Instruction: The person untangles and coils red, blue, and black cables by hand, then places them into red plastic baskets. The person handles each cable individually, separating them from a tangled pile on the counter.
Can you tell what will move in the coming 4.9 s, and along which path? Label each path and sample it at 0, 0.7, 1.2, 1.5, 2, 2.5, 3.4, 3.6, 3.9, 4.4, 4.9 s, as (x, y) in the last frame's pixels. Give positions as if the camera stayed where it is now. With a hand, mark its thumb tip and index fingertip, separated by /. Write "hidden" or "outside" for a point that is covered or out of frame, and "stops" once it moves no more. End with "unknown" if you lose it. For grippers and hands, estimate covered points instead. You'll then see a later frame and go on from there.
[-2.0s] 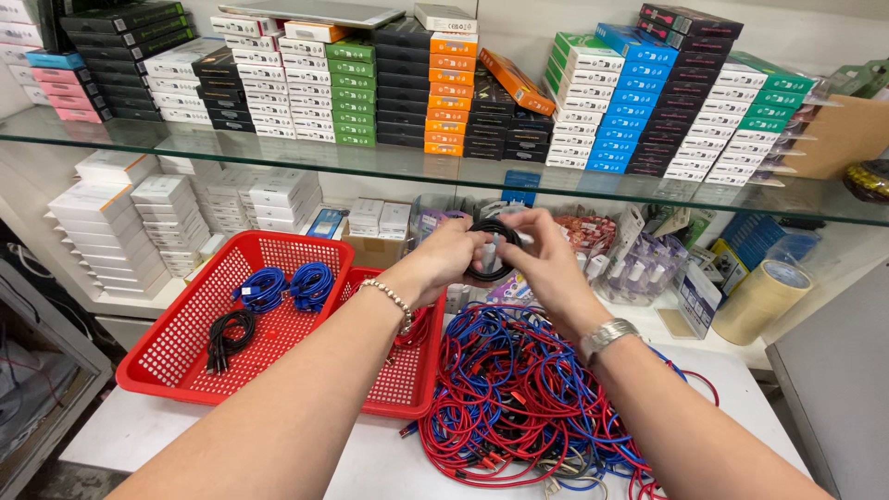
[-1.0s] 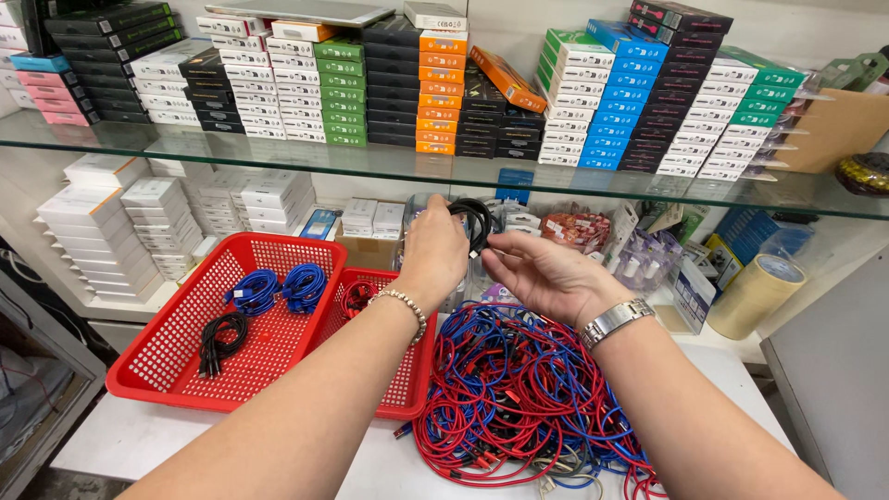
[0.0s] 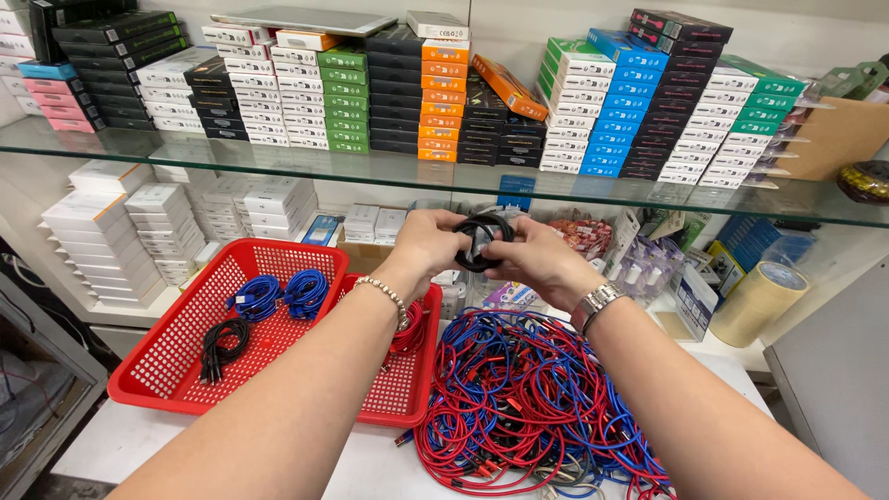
coiled black cable: (482, 242) (484, 253) (454, 256) (442, 254) (422, 284) (366, 264) (222, 329) (223, 335) (231, 314) (223, 336) (223, 336)
left hand: (472, 241)/(471, 220) (468, 246)/(474, 246) (434, 251)/(442, 254) (417, 242)/(426, 246) (399, 269)/(399, 277) (341, 260)/(341, 262) (201, 322)/(205, 334) (208, 327)/(212, 339) (198, 299)/(166, 299) (376, 251)/(381, 248) (501, 268)/(508, 268)
right hand: (486, 248)/(491, 236) (479, 258)/(476, 250) (472, 264)/(458, 262) (477, 255)/(460, 255) (433, 284)/(419, 286) (381, 261)/(379, 254) (235, 320)/(236, 306) (231, 326)/(233, 312) (226, 301)/(225, 299) (382, 261)/(375, 265) (568, 319)/(568, 313)

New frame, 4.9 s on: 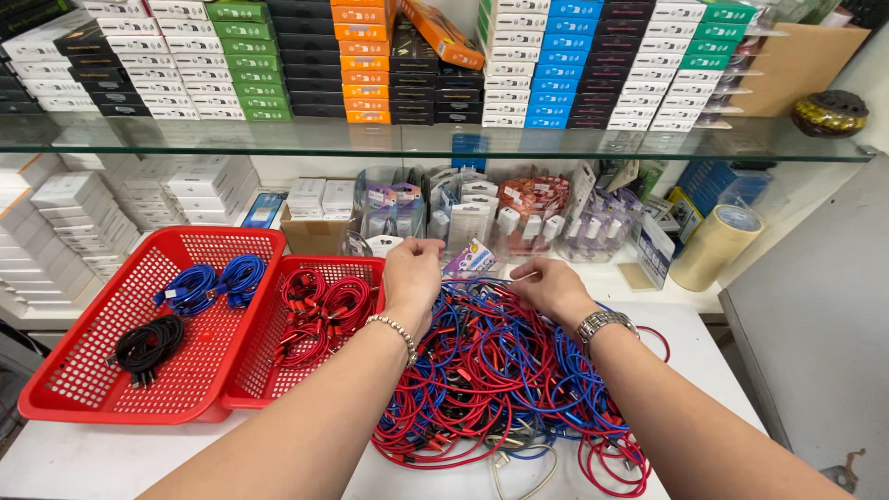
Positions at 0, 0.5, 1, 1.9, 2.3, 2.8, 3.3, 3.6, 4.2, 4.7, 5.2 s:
red cable: hidden (486, 353) (519, 273) (420, 269) (428, 240) (475, 236) (441, 291) hidden hidden hidden hidden
left hand: (433, 246)/(442, 244) (475, 332)/(475, 342) (499, 300)/(505, 293) (393, 236)/(414, 252) (394, 210)/(415, 230) (453, 275)/(468, 281) (433, 305)/(377, 304) (508, 312)/(502, 245) (598, 338)/(584, 330) (630, 348)/(619, 346) (586, 311)/(591, 323)
right hand: (512, 290)/(514, 283) (500, 377)/(509, 363) (522, 238)/(516, 249) (539, 279)/(527, 274) (506, 284)/(508, 295) (519, 205)/(497, 229) (572, 370)/(632, 330) (594, 368)/(618, 325) (677, 373)/(682, 371) (700, 301)/(700, 304) (650, 377)/(668, 410)

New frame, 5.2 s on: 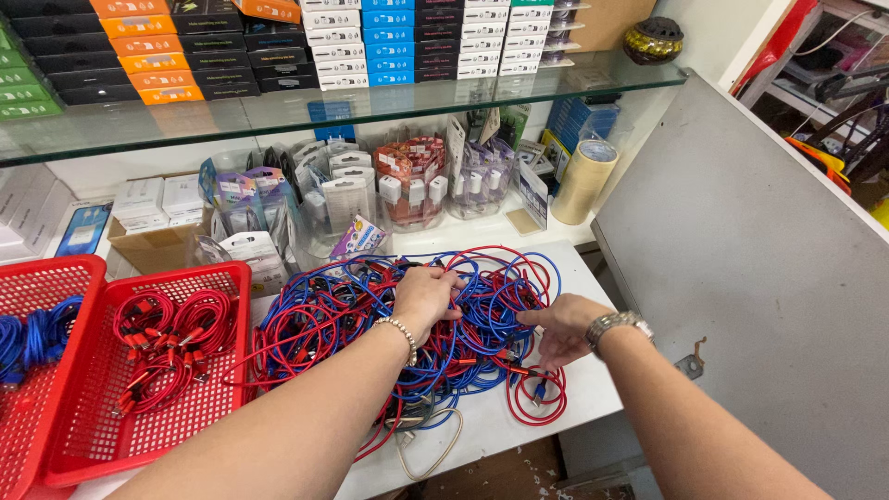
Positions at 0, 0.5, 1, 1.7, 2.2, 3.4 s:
blue cable: (511, 326) (531, 260) (363, 275) (428, 260) (346, 253) (403, 265)
left hand: (454, 275)/(462, 285) (452, 271)/(455, 282) (336, 227)/(351, 233) (440, 290)/(437, 263) (308, 228)/(324, 221) (364, 281)/(354, 261)
right hand: (523, 325)/(543, 352) (525, 244)/(523, 252) (500, 282)/(501, 310) (433, 212)/(421, 232) (431, 302)/(443, 304) (462, 235)/(461, 255)

